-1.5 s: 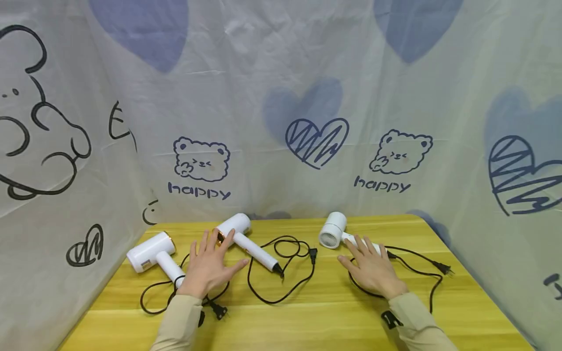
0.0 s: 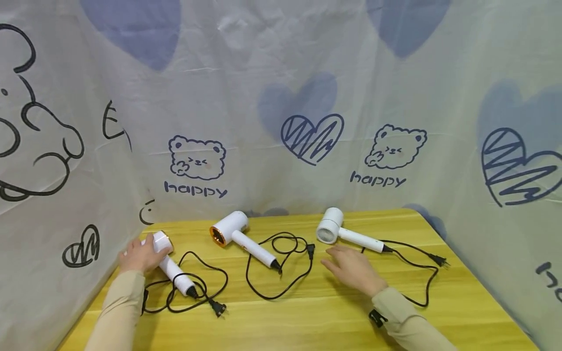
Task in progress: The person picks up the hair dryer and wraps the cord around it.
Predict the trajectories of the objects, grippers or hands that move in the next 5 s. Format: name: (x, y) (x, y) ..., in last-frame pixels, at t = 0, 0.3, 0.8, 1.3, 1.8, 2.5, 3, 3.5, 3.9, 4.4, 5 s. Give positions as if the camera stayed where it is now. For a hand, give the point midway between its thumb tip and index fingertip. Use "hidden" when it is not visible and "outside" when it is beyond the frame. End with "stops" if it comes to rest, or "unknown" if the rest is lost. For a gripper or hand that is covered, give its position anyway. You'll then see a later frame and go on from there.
white hair dryer with black cord: (165, 262) (167, 264) (172, 270) (181, 273) (189, 250) (217, 225) (244, 228) (244, 219) (255, 234) (255, 236) (248, 227)
left hand: (166, 239) (167, 241) (174, 247) (180, 254) (181, 228) (198, 209) (225, 220) (225, 213) (240, 222) (240, 224) (232, 220)
right hand: (321, 252) (317, 255) (312, 256) (309, 259) (309, 258) (284, 242) (306, 219) (302, 235) (308, 241) (305, 226) (302, 222)

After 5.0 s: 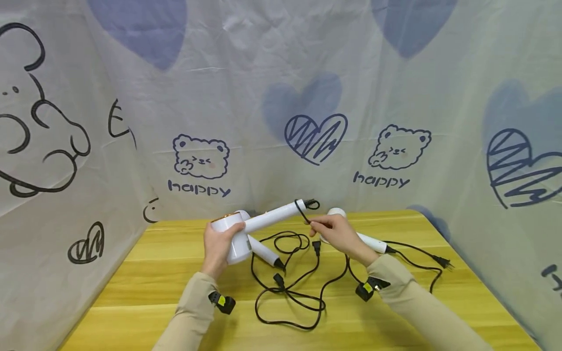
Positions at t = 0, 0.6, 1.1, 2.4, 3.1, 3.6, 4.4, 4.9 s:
white hair dryer with black cord: (251, 225) (253, 225) (257, 238) (250, 217) (258, 219) (258, 221) (264, 233) (268, 235)
left hand: (235, 219) (240, 219) (244, 226) (232, 212) (244, 214) (245, 216) (250, 221) (252, 221)
right hand: (305, 221) (317, 231) (311, 216) (305, 216) (312, 227) (320, 224) (330, 204) (316, 204)

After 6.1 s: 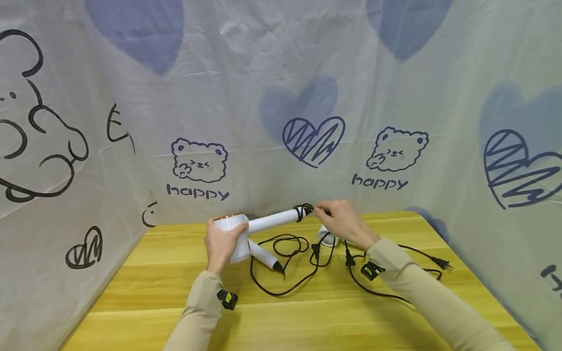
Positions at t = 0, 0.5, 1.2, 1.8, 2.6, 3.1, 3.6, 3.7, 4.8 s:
white hair dryer with black cord: (255, 225) (248, 223) (251, 223) (256, 231) (261, 237) (260, 230) (254, 227) (253, 227) (250, 219)
left hand: (234, 218) (230, 218) (235, 218) (243, 222) (246, 223) (242, 217) (236, 218) (234, 219) (234, 213)
right hand: (309, 208) (309, 229) (305, 236) (317, 222) (311, 211) (303, 214) (301, 219) (301, 221) (307, 231)

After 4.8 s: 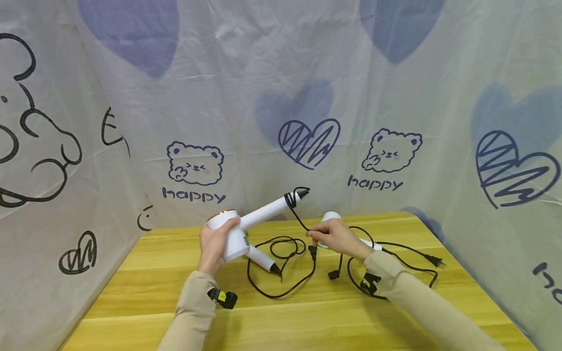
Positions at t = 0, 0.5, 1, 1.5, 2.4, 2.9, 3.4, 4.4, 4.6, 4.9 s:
white hair dryer with black cord: (247, 221) (253, 223) (260, 232) (263, 235) (257, 220) (251, 216) (250, 216) (265, 239) (268, 244) (269, 239)
left hand: (231, 215) (241, 216) (247, 221) (245, 222) (237, 213) (232, 211) (235, 212) (253, 227) (255, 230) (253, 226)
right hand: (304, 233) (309, 224) (316, 213) (307, 206) (303, 207) (305, 223) (310, 225) (320, 211) (317, 209) (316, 203)

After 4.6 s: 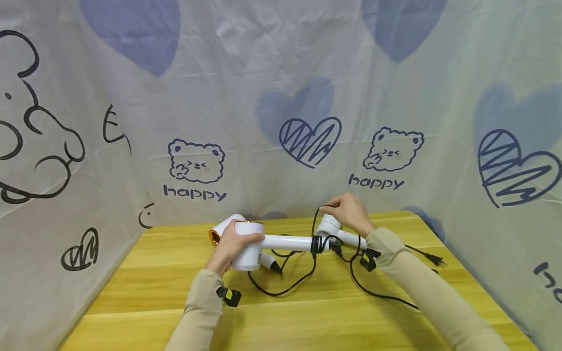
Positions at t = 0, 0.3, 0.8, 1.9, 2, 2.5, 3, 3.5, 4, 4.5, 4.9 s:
white hair dryer with black cord: (269, 242) (269, 237) (261, 226) (251, 219) (253, 218) (259, 221) (267, 234) (270, 233) (261, 223) (254, 218) (251, 221)
left hand: (256, 228) (253, 224) (243, 218) (233, 214) (236, 214) (245, 214) (254, 222) (254, 221) (243, 214) (234, 212) (232, 216)
right hand: (317, 208) (316, 202) (308, 210) (307, 245) (308, 247) (316, 228) (315, 212) (308, 207) (298, 210) (296, 214) (299, 228)

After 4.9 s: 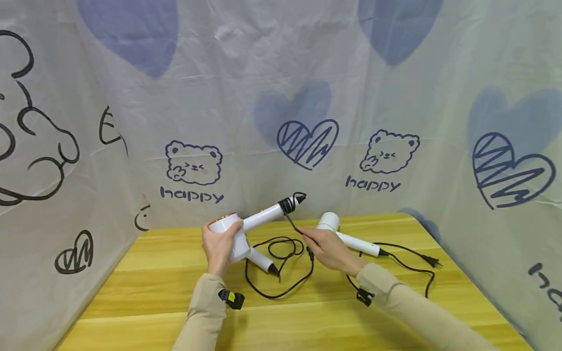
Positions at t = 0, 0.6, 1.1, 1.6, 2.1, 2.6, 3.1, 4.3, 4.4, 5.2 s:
white hair dryer with black cord: (249, 223) (243, 215) (249, 222) (263, 236) (266, 239) (259, 230) (252, 223) (260, 236) (261, 239) (241, 247)
left hand: (230, 218) (227, 211) (238, 214) (250, 222) (252, 224) (241, 219) (233, 214) (246, 223) (247, 224) (227, 233)
right hand: (297, 229) (301, 233) (309, 231) (314, 211) (305, 213) (300, 215) (299, 221) (313, 228) (309, 230) (281, 233)

